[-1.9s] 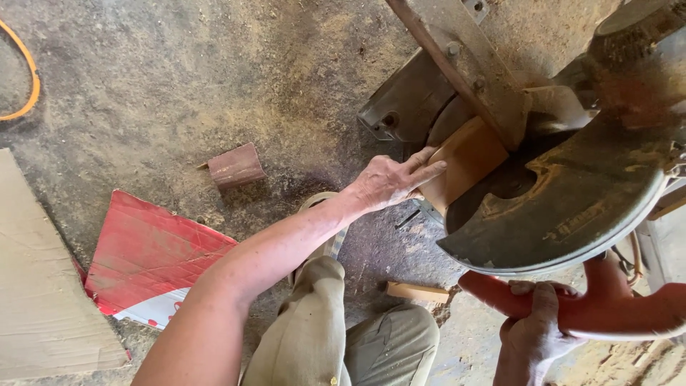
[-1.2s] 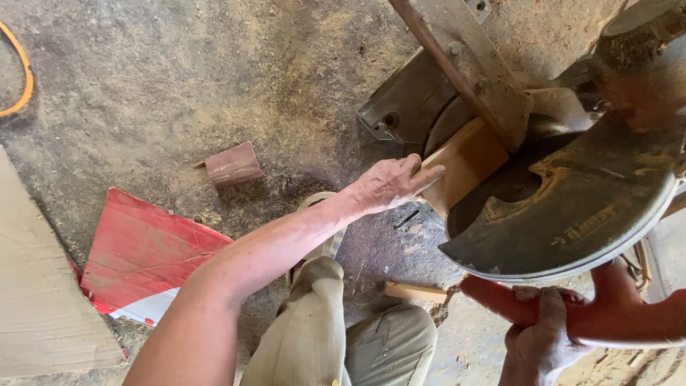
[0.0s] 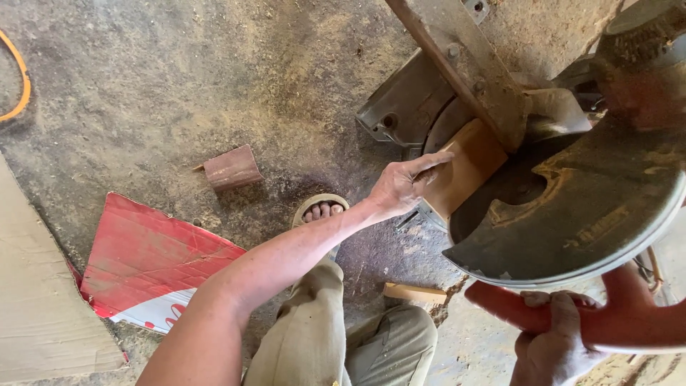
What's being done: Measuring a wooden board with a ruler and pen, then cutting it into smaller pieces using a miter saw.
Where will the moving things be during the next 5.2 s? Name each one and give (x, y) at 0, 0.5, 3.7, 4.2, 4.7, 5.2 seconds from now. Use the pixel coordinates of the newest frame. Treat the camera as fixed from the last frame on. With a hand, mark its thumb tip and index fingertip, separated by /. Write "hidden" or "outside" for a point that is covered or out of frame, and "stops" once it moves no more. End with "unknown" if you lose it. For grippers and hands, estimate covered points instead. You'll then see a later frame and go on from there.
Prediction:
wooden block: (464, 166) (465, 168) (485, 184) (484, 176) (476, 178) (474, 178)
miter saw head with red handle: (584, 206) (587, 207) hidden hidden (630, 213) (634, 212)
left hand: (420, 188)/(451, 157) (436, 178)/(456, 155) (457, 236)/(479, 183) (455, 218)/(473, 173) (433, 210)/(464, 183) (436, 207)/(457, 180)
right hand: (555, 295)/(578, 301) (567, 299)/(592, 301) unknown

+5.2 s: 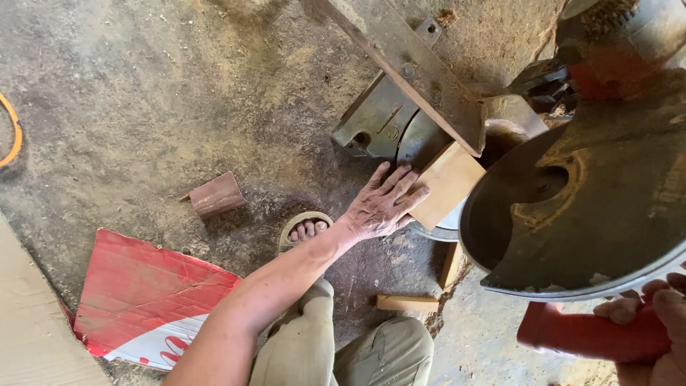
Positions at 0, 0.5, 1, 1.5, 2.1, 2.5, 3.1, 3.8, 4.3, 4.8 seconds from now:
miter saw head with red handle: (590, 204) (590, 203) (590, 201) (585, 203) (581, 203) (578, 201) (563, 200) (557, 201) (551, 200) (552, 195)
left hand: (413, 216)/(428, 189) (432, 223)/(429, 189) (432, 231)/(427, 186) (434, 228)/(425, 189) (403, 207)/(427, 184) (404, 201)/(424, 179) (407, 204)/(425, 181) (403, 202)/(427, 181) stops

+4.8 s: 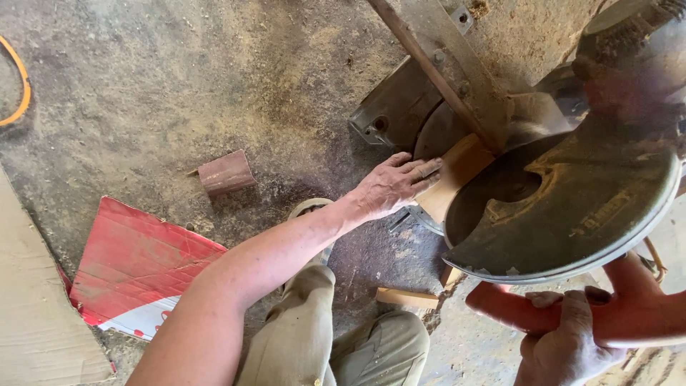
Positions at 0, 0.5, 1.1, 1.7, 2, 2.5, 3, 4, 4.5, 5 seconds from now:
miter saw head with red handle: (575, 200) (573, 198) (570, 199) (568, 199) (566, 198) (561, 198) (553, 197) stops
left hand: (414, 194)/(440, 179) (413, 193)/(440, 178) (415, 192)/(441, 178) (417, 191)/(441, 177) (413, 188)/(441, 178) (415, 192)/(440, 177) (418, 194)/(440, 175) (413, 187)/(438, 174) (414, 205)/(443, 171) (427, 190)/(424, 173)
right hand: (570, 293)/(594, 291) (567, 292)/(594, 286) (564, 290)/(584, 290) (560, 292)/(591, 287) (557, 290)/(585, 286) (548, 295)/(601, 261) (534, 285)/(555, 284) (533, 282)/(556, 283) (539, 283)/(564, 281) (541, 283)/(557, 284)

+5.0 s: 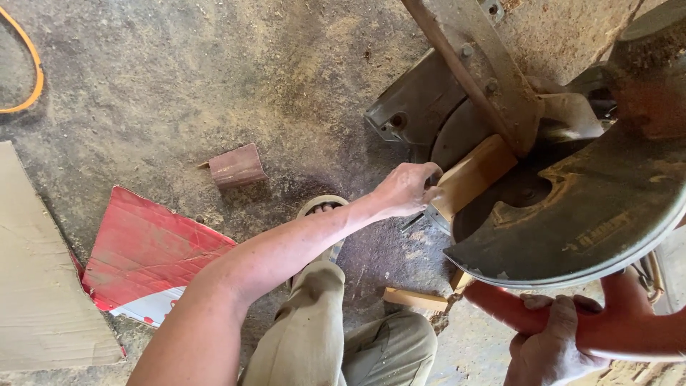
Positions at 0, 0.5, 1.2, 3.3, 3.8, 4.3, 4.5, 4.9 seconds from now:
wooden block: (472, 177) (475, 176) (475, 178) (450, 219) (476, 192) stops
miter saw head with red handle: (584, 205) (587, 205) (592, 207) hidden hidden (653, 224) stops
left hand: (443, 192)/(440, 174) (449, 184)/(438, 188) (457, 183)/(444, 190) (420, 225)/(414, 229) (427, 214)/(465, 189) (436, 219)/(470, 187) stops
right hand: (561, 298)/(578, 300) (562, 299)/(578, 302) (568, 302)/(608, 297) unknown

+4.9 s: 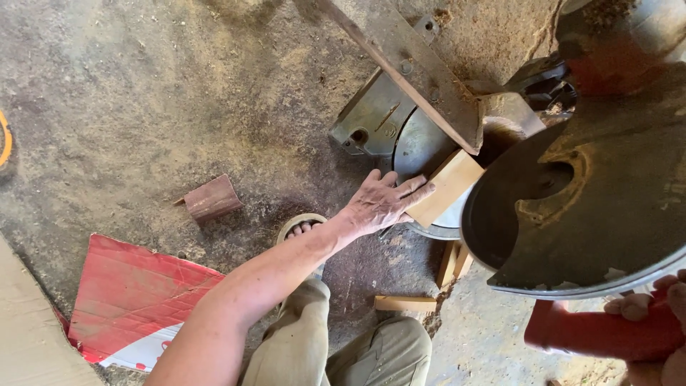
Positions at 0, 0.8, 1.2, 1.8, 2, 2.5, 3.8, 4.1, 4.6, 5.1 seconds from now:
miter saw head with red handle: (591, 202) (587, 202) (578, 202) (569, 203) (564, 203) (559, 201) (547, 196) (545, 194) (541, 193) (539, 193)
left hand: (410, 220)/(433, 186) (404, 218)/(433, 185) (404, 214)/(431, 182) (404, 211)/(430, 182) (404, 214)/(430, 182) (402, 211)/(429, 182) (402, 211)/(431, 181) (400, 209)/(430, 181) (402, 207)/(431, 180) (403, 204)/(430, 178)
right hand: (672, 285)/(678, 280) (655, 284)/(653, 286) (633, 285)/(628, 287) (610, 283)/(613, 288) (608, 282)/(607, 288) (580, 286)/(599, 286) (554, 287)/(576, 281) (551, 289)/(568, 287) (544, 285)/(564, 275) (544, 285)/(565, 276)

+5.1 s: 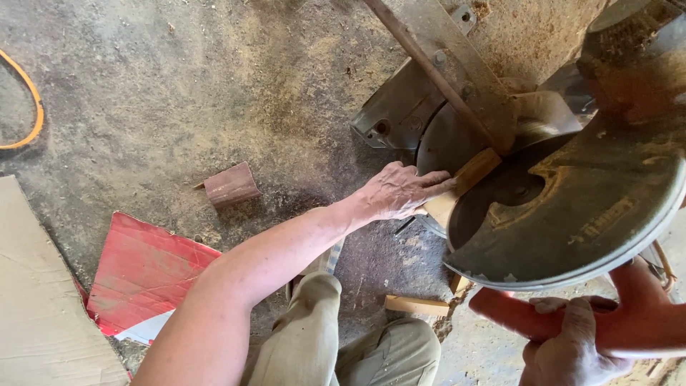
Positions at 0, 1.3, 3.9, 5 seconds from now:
wooden block: (458, 186) (459, 185) (434, 232) (430, 234)
miter saw head with red handle: (577, 205) (572, 204) (663, 208) (634, 217)
left hand: (424, 205)/(456, 181) (425, 202)/(457, 181) (411, 249)/(405, 231) (401, 255)/(404, 235)
right hand: (575, 303)/(599, 295) (562, 301)/(576, 300) outside outside

